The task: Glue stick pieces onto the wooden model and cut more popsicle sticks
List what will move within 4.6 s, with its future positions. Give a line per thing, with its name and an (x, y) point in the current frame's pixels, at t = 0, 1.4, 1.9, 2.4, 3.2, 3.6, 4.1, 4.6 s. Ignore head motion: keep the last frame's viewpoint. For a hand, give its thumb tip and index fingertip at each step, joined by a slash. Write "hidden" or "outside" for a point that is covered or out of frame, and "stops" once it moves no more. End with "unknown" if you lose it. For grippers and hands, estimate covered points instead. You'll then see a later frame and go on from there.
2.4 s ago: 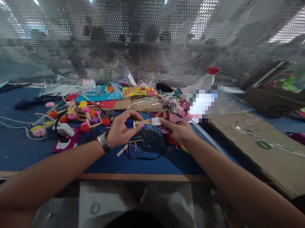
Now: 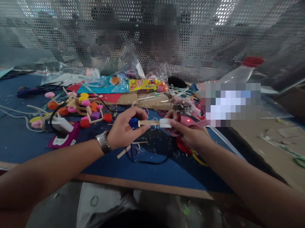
wooden stick model with blue and white caps: (150, 123) (149, 121) (151, 128) (153, 130) stops
left hand: (149, 125)/(147, 120) (148, 124)/(144, 119) (148, 129)/(145, 129) (149, 133)/(146, 131) (157, 127)/(148, 111) (148, 148)/(151, 144) (96, 199)/(103, 194) (103, 227)/outside

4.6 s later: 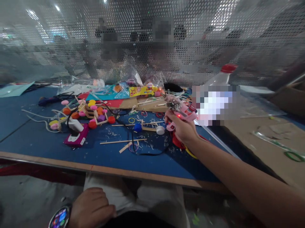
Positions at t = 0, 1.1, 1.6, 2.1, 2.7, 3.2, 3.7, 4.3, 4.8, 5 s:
wooden stick model with blue and white caps: (149, 129) (149, 127) (148, 120) (145, 112) (147, 110) (147, 110) (147, 110) (147, 111) stops
pink hot glue gun: (182, 115) (181, 112) (182, 112) (182, 112) (179, 112) (177, 113) (174, 112) stops
left hand: (108, 207)/(111, 212) (141, 129)/(140, 124) (141, 119)/(141, 115) (138, 113)/(137, 111) (135, 112)/(137, 110) (139, 120)/(136, 118) (138, 123)/(137, 122) (138, 116)/(142, 111) (137, 116)/(139, 114) (136, 116)/(138, 113)

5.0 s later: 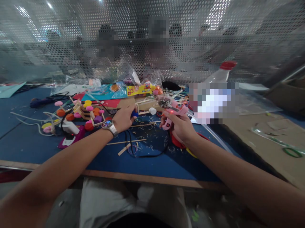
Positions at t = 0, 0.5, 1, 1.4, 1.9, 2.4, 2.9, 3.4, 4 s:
pink hot glue gun: (173, 112) (174, 112) (172, 111) (170, 111) (180, 115) (180, 127) (179, 130) stops
long thin wooden stick: (141, 125) (141, 125) (141, 125) (143, 125) (141, 128) (142, 128) (142, 120) (129, 103) (135, 110)
left hand: (135, 117)/(136, 113) (131, 115)/(134, 112) (136, 128)/(133, 127) (134, 127)/(133, 127) (133, 129)/(132, 130) (134, 129)/(133, 130) (137, 123)/(136, 124) (131, 104)/(131, 108) (137, 111)/(133, 111)

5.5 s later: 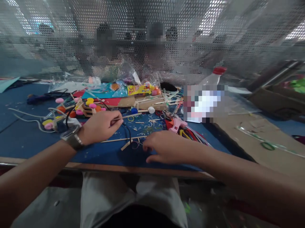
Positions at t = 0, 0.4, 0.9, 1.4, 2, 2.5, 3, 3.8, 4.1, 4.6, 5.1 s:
long thin wooden stick: (124, 117) (121, 138) (115, 128) (115, 129) (128, 139) (128, 139) (125, 138) (119, 133) (122, 139) (142, 146) (166, 144)
long thin wooden stick: (124, 139) (125, 140) (121, 132) stops
short flat popsicle stick piece: (127, 145) (127, 145) (127, 145) (127, 145) (127, 146) (127, 144) (126, 147) (129, 145) (131, 150) (144, 163) (122, 147)
left hand: (122, 121)/(118, 124) (114, 141)/(112, 142) (109, 132)/(107, 135) (111, 134)/(109, 140) (121, 146)/(118, 151) (118, 146)/(119, 149) (118, 149)/(118, 152) (130, 153)/(127, 150) (134, 149)/(135, 144) (140, 166)/(143, 147) (121, 148)/(121, 146)
right hand: (147, 159)/(147, 153) (148, 132)/(148, 131) (138, 131)/(137, 132) (126, 144)/(128, 145) (133, 148)/(133, 145) (135, 142)/(133, 143) (129, 144)/(128, 146) (133, 145)/(135, 145) (139, 152)/(136, 157) (144, 151)/(135, 144) (182, 135)/(180, 133)

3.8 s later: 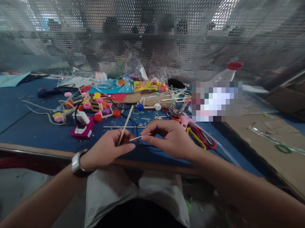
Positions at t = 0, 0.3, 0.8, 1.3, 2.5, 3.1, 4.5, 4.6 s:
long thin wooden stick: (125, 126) (128, 132) (147, 140) (173, 139) (165, 155) (162, 156) (159, 152) (159, 152)
short flat popsicle stick piece: (136, 138) (138, 143) (151, 157) (130, 140) (136, 143) (139, 149) (134, 146) (134, 146)
left hand: (136, 146)/(133, 143) (141, 142)/(141, 137) (145, 159)/(149, 141) (127, 141)/(127, 140) (133, 146)/(136, 138) (133, 147)/(138, 151) (128, 149)/(132, 150) (128, 149)/(132, 151)
right hand: (140, 138)/(142, 138) (146, 145)/(143, 150) (151, 144)/(142, 137) (190, 130)/(188, 128) (148, 152)/(142, 154) (146, 150)/(139, 155) (139, 146)/(133, 149) (139, 146)/(133, 150)

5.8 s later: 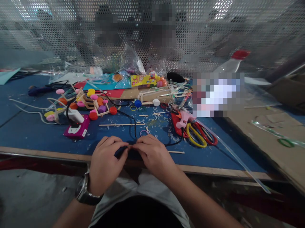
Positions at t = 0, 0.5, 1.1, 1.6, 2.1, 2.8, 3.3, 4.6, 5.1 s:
red utility knife: (177, 124) (177, 124) (176, 123) (198, 126) (190, 125) (177, 123) (150, 120) (161, 134) (140, 144)
right hand: (137, 145)/(130, 150) (178, 136)/(174, 136) (180, 134)/(186, 134) (205, 130)/(193, 123) unknown

